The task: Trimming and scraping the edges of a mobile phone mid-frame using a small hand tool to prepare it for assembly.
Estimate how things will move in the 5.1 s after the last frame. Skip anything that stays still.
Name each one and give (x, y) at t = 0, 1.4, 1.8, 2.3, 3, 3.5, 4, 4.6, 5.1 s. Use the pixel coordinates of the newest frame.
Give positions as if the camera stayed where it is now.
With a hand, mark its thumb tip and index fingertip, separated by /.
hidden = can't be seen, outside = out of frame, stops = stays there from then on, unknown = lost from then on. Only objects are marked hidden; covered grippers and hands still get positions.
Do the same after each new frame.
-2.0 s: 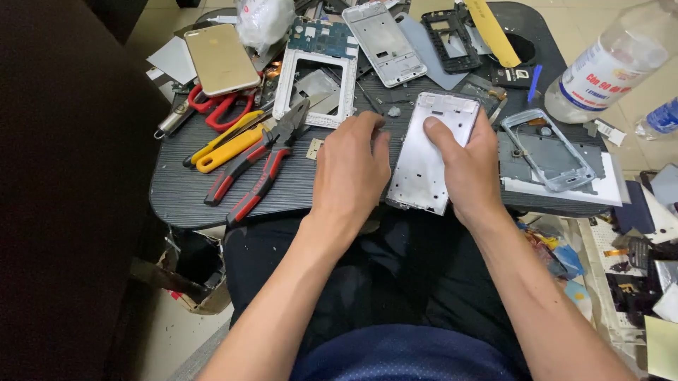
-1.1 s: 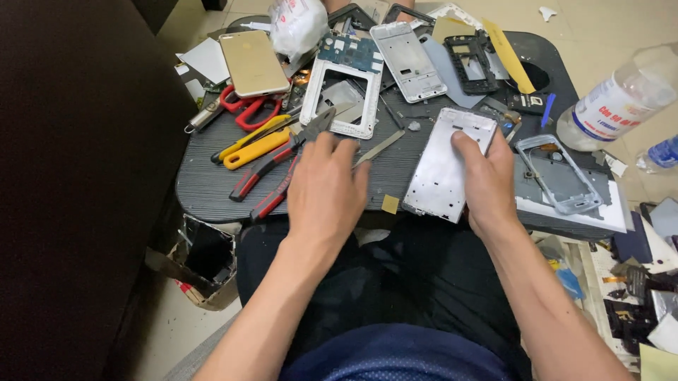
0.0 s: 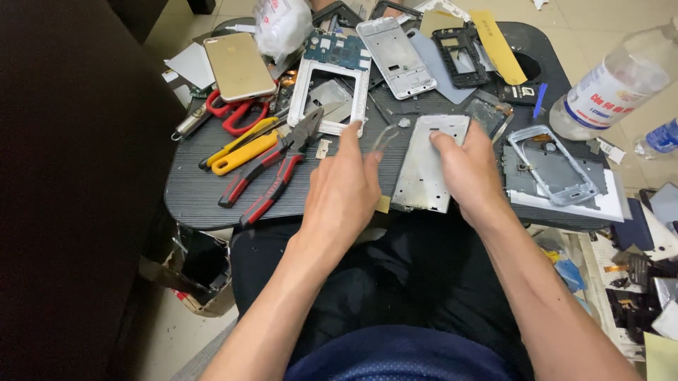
silver phone mid-frame: (430, 163) (428, 162) (428, 161) (431, 158) (437, 157) (438, 158) (445, 151) (451, 152) (445, 146)
metal tweezers: (381, 143) (389, 152) (389, 150) (387, 145) (398, 133) (401, 133) (404, 133) (391, 133) (380, 132)
left hand: (374, 157)/(357, 129) (387, 155)/(376, 170) (387, 155)/(374, 163) (381, 146)/(385, 163) (385, 134)/(379, 141) (394, 146)/(396, 146) (394, 133)/(392, 160) (409, 131)/(408, 140) (370, 133)/(365, 151)
right hand: (430, 133)/(436, 129) (427, 136)/(436, 130) (428, 135)/(434, 131) (441, 127)/(439, 118) (446, 126)/(446, 115) (436, 127)/(440, 120) (449, 124)/(453, 113) (457, 118)/(460, 121) (452, 122)/(458, 103)

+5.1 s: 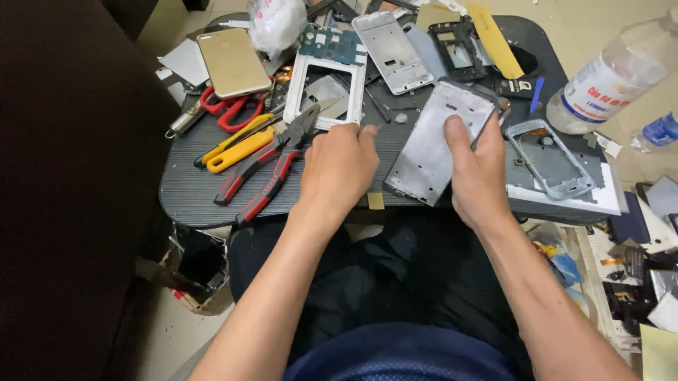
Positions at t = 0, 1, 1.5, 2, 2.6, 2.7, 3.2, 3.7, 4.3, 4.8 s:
silver phone mid-frame: (440, 143) (448, 132) (453, 128) (436, 143) stops
metal tweezers: (375, 129) (368, 125) (389, 158) (385, 151) (384, 154) (384, 155) (388, 154) (380, 150) (386, 155) (388, 154)
left hand: (365, 130)/(360, 148) (401, 123)/(387, 111) (409, 156)/(387, 157) (380, 152)/(379, 175) (379, 155)/(377, 179) (380, 158)/(378, 181) (383, 156)/(376, 180) (375, 155)/(372, 172) (380, 157)/(377, 180) (389, 162)/(374, 172)
right hand: (447, 118)/(453, 99) (468, 127)/(421, 148) (452, 102)/(464, 103) (418, 123)/(431, 117) (421, 125)/(433, 119) (421, 125)/(433, 119) (416, 128)/(431, 121) (423, 124)/(435, 118) (421, 126)/(433, 119) (418, 125)/(431, 118)

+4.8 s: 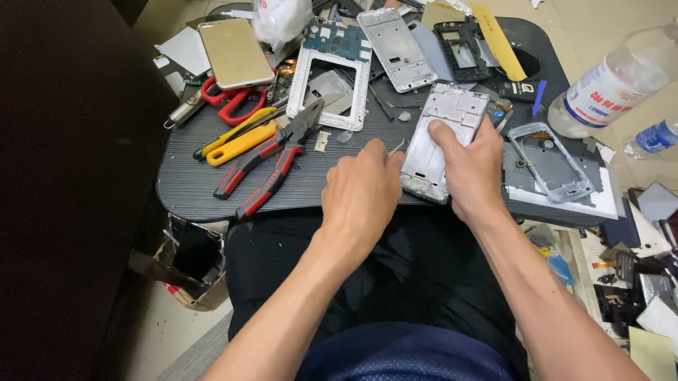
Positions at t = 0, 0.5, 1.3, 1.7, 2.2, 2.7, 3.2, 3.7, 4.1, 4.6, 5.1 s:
silver phone mid-frame: (443, 142) (436, 148) (435, 147) (444, 143) (449, 141) (433, 148) (436, 146) (456, 134) (443, 141) (436, 142) (451, 128)
metal tweezers: (395, 150) (391, 150) (395, 157) (385, 148) (373, 137) (388, 153) (385, 133) (379, 144) (375, 139) (363, 118) (375, 147)
left hand: (397, 158)/(380, 168) (393, 155)/(378, 167) (380, 161)/(382, 154) (380, 146)/(379, 150) (375, 148)/(362, 130) (400, 158)/(404, 144) (387, 143)/(391, 139) (380, 151)/(390, 143) (373, 146)/(383, 134) (360, 126)/(358, 118) (375, 150)/(372, 159)
right hand: (426, 122)/(439, 115) (414, 131)/(426, 124) (417, 130)/(429, 127) (430, 120)/(438, 116) (445, 120)/(457, 105) (421, 128)/(436, 107) (426, 124)/(441, 104) (467, 107)/(452, 108) (444, 114)/(445, 103) (426, 115)/(444, 104) (440, 103)/(454, 77)

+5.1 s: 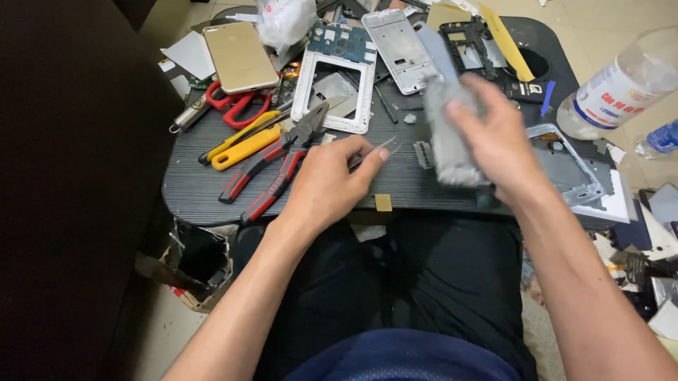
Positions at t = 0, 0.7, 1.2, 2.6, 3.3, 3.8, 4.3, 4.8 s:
silver phone mid-frame: (453, 132) (464, 146) (464, 145) (434, 162) (428, 155) (426, 151) (435, 153) (436, 154)
metal tweezers: (377, 151) (385, 146) (386, 155) (396, 176) (390, 168) (391, 165) (392, 162) (395, 160)
double-edge razor blade: (423, 155) (423, 155) (390, 154) (359, 143) stops
left hand: (378, 154)/(375, 164) (372, 157)/(373, 150) (366, 166)/(378, 148) (389, 182)/(375, 185) (391, 176)/(374, 177) (391, 171)/(379, 175) (392, 166)/(383, 181) (389, 161)/(382, 182)
right hand: (443, 107)/(456, 80) (460, 113)/(484, 97) (466, 112)/(483, 97) (421, 141)/(427, 114) (417, 137)/(428, 112) (416, 133)/(433, 108) (437, 126)/(462, 98) (433, 128)/(457, 99)

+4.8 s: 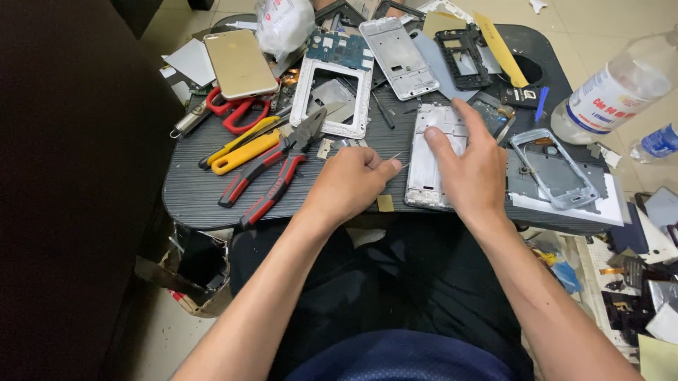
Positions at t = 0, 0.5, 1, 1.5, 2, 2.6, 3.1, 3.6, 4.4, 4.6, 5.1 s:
silver phone mid-frame: (435, 157) (437, 157) (433, 158) (435, 161) (438, 156) (423, 158) (415, 157) stops
metal tweezers: (394, 163) (395, 163) (389, 158) (396, 166) (389, 143) (393, 150) (384, 161) (385, 167) (391, 171) (390, 168) (384, 160)
left hand: (389, 164)/(382, 185) (390, 164)/(382, 185) (388, 167)/(373, 174) (388, 167)/(380, 187) (390, 145)/(385, 180) (380, 152)/(390, 146) (386, 165)/(379, 160) (390, 173)/(377, 165) (387, 172)/(386, 164) (386, 171)/(383, 163) (389, 166)/(383, 157)
right hand: (431, 131)/(456, 102) (431, 132)/(457, 103) (433, 133)/(452, 102) (433, 139)/(454, 109) (441, 130)/(470, 102) (435, 126)/(456, 104) (407, 183)/(422, 152) (407, 184)/(422, 151) (407, 184)/(420, 151) stops

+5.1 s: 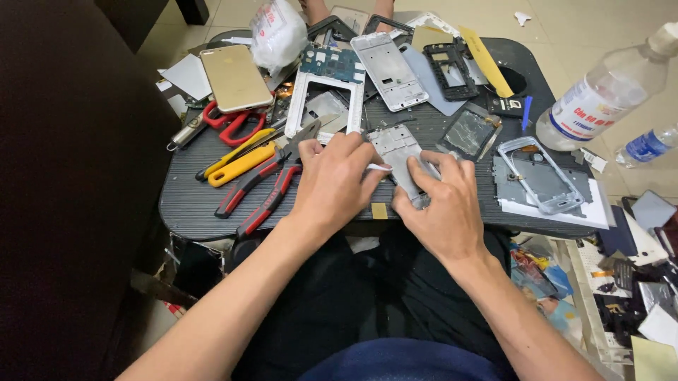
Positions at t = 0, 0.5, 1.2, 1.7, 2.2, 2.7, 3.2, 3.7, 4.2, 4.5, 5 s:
silver phone mid-frame: (403, 164) (401, 163) (404, 163) (404, 161) (404, 160) (409, 163) (407, 155) stops
left hand: (381, 173)/(375, 164) (378, 182)/(374, 175) (377, 178)/(376, 173) (381, 175)/(377, 170) (380, 158)/(365, 154) (369, 167)/(369, 169) (374, 165)/(368, 173) (372, 168)/(373, 181) (372, 167)/(373, 183) (375, 167)/(375, 184) (377, 173)/(370, 184)
right hand: (399, 191)/(408, 160) (396, 190)/(408, 158) (399, 191)/(408, 158) (399, 187)/(409, 157) (394, 184)/(414, 155) (395, 163)/(436, 122) (400, 150)/(428, 113) (404, 144)/(439, 107) (404, 146)/(438, 108) (405, 148)/(439, 107) (403, 152)/(432, 111)

